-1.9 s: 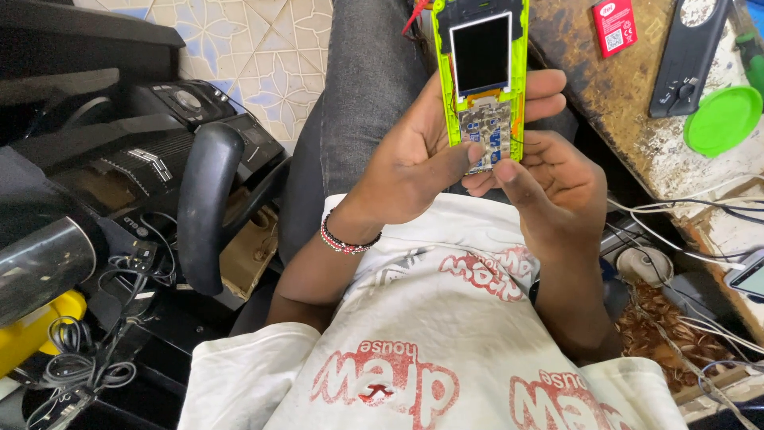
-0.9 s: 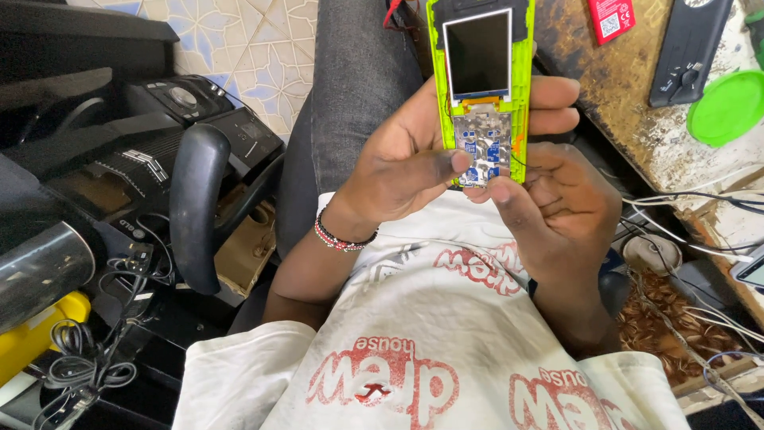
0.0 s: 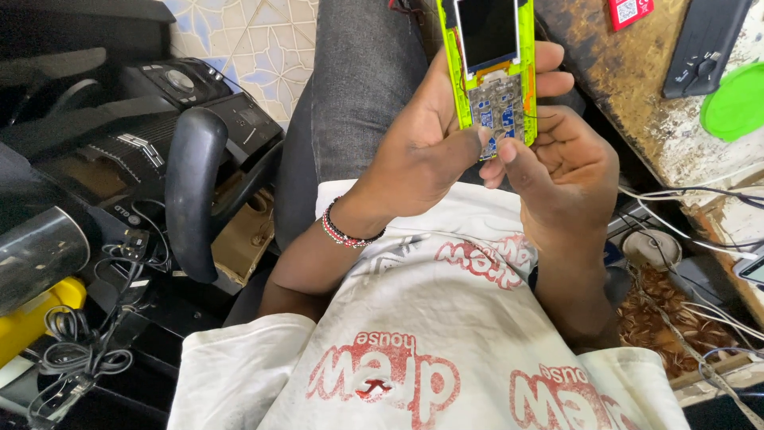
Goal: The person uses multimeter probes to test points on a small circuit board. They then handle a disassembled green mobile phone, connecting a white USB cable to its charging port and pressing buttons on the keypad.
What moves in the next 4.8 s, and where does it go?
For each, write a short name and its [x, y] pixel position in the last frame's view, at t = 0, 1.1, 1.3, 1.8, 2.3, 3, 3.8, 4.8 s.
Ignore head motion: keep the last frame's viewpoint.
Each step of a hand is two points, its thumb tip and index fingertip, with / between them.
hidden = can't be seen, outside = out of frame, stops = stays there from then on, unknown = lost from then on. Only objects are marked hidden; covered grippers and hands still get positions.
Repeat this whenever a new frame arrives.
disassembled green mobile phone: [491, 62] [496, 62] [507, 72] [487, 72] [475, 37] [449, 58] [467, 76] [478, 76]
left hand: [517, 134]/[518, 46] [509, 123]/[520, 42] [504, 123]/[536, 56] [486, 115]/[528, 43] [490, 117]/[510, 9] [473, 129]/outside [495, 142]/[519, 6] [508, 179]/[520, 7]
right hand: [500, 140]/[502, 126] [493, 144]/[496, 123] [510, 146]/[499, 129] [511, 157]/[529, 112] [484, 160]/[500, 143] [464, 178]/[468, 171] [498, 188]/[521, 181] [499, 191]/[490, 208]

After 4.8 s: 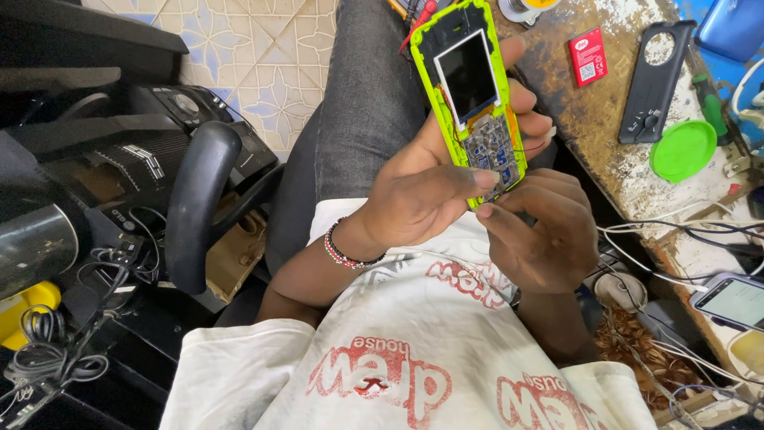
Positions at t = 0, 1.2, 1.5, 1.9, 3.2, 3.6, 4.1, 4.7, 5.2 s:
disassembled green mobile phone: [473, 105] [490, 112] [479, 115] [473, 116] [470, 113] [465, 92] [468, 98] stops
left hand: [495, 182]/[504, 60] [499, 185]/[516, 97] [492, 183]/[517, 103] [516, 183]/[498, 102] [525, 167]/[518, 107] [506, 158]/[477, 95] [500, 163]/[476, 108] stops
right hand: [487, 198]/[480, 208] [541, 190]/[564, 172] [522, 201]/[540, 203] [519, 200]/[524, 198] [512, 176]/[523, 175] [520, 179]/[524, 164] [530, 186]/[522, 168] [504, 192]/[526, 171] [506, 185]/[523, 184]

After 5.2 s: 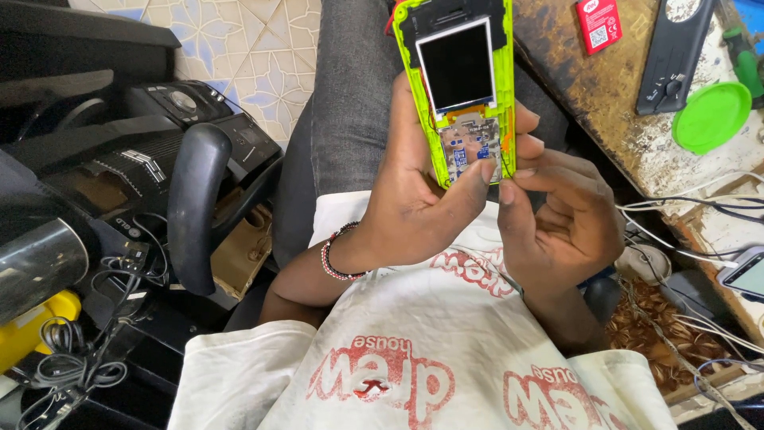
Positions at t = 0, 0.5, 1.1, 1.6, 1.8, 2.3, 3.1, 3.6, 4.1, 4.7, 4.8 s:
disassembled green mobile phone: [460, 90] [457, 89] [457, 97] [456, 98] [462, 99] [471, 102] [425, 73] [395, 94] [404, 104] [397, 117] [400, 114]
red phone battery: [599, 24] [599, 24] [599, 24] [599, 24] [599, 24] [599, 24] [599, 24] [599, 36] [496, 172] [483, 174] [463, 173]
left hand: [499, 165]/[471, 94] [502, 170]/[467, 95] [505, 162]/[463, 102] [505, 162]/[463, 103] [510, 168]/[465, 107] [499, 164]/[469, 97] [454, 125]/[461, 48] [421, 103]/[387, 37] [417, 116]/[428, 27] [387, 113]/[454, 54] [390, 108]/[457, 53]
right hand: [509, 178]/[528, 175] [511, 181]/[527, 182] [512, 182]/[542, 176] [515, 181]/[546, 170] [519, 178]/[554, 178] [511, 173]/[542, 170] [564, 100]/[555, 96] [595, 41]/[597, 29] [510, 174]/[489, 147] [488, 171]/[484, 156] [489, 214]/[491, 155]

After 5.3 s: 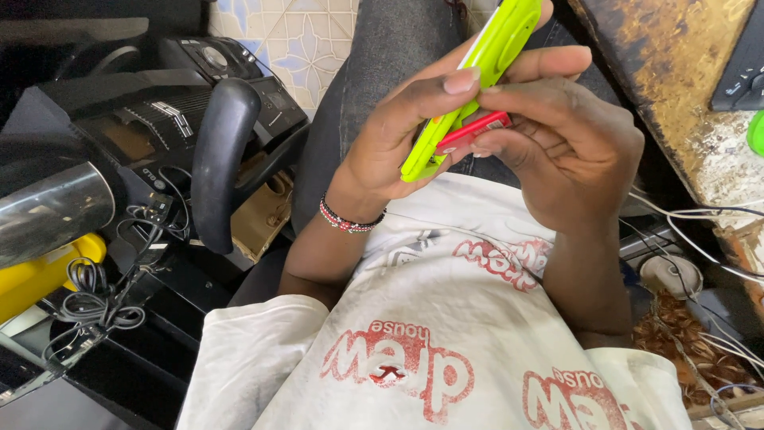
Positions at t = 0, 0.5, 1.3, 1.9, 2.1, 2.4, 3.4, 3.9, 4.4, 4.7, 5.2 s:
disassembled green mobile phone: [473, 86] [467, 84] [508, 65] [455, 36] [438, 10] [514, 18] [551, 102] [556, 112] [555, 126] [562, 132] [541, 120]
left hand: [476, 79]/[542, 20] [478, 78]/[521, 9] [510, 107]/[505, 10] [493, 66]/[515, 41] [488, 63]/[486, 25] [534, 90]/[539, 61] [545, 160]/[554, 129] [549, 171]/[557, 133] [539, 183]/[564, 152] [546, 190]/[573, 155] [526, 187]/[551, 158]
right hand: [480, 134]/[491, 94] [478, 123]/[492, 83] [493, 133]/[482, 101] [494, 142]/[478, 127] [522, 151]/[508, 148] [602, 189]/[586, 194] [639, 262]/[627, 285] unknown

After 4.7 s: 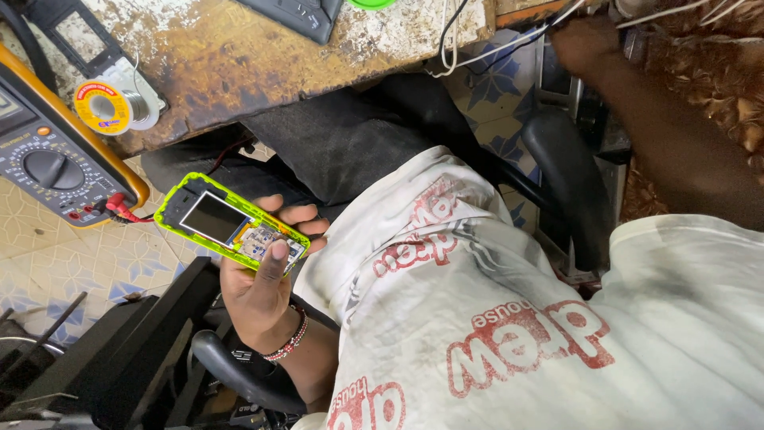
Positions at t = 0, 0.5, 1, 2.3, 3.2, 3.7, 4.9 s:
disassembled green mobile phone: [232, 225] [223, 230] [393, 203] [132, 271] [114, 289] [117, 294] [163, 263]
white USB cable: hidden [664, 84] [530, 107] [264, 255] [233, 278] [227, 278] [212, 327]
left hand: [281, 246]/[275, 203] [286, 247]/[271, 218] [426, 232]/[433, 201] [152, 276]/[149, 233] [127, 291]/[125, 250] [125, 297]/[125, 252] [161, 298]/[181, 248]
right hand: [567, 43]/[572, 51] [557, 139]/[553, 131] [574, 103]/[548, 108] [259, 269]/[272, 249] [232, 287]/[244, 278] [230, 278]/[223, 273] [217, 269]/[231, 256]

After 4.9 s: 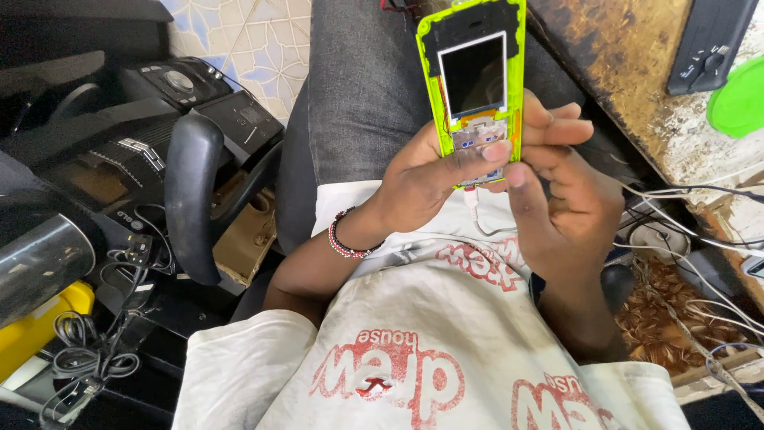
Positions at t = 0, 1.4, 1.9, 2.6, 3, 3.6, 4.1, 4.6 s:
disassembled green mobile phone: [476, 96] [407, 94] [384, 104] [390, 98] [417, 97] [449, 96] [458, 97] [457, 98]
white USB cable: [475, 213] [437, 206] [415, 199] [420, 196] [433, 199] [445, 202] stops
black phone front cover with white keypad: hidden hidden hidden outside [595, 6] [599, 18] stops
left hand: [506, 148]/[545, 121] [451, 144]/[451, 54] [421, 143]/[418, 77] [426, 139]/[433, 74] [438, 147]/[467, 72] [407, 80]/[505, 72] [414, 80]/[516, 77] [415, 82]/[516, 79]

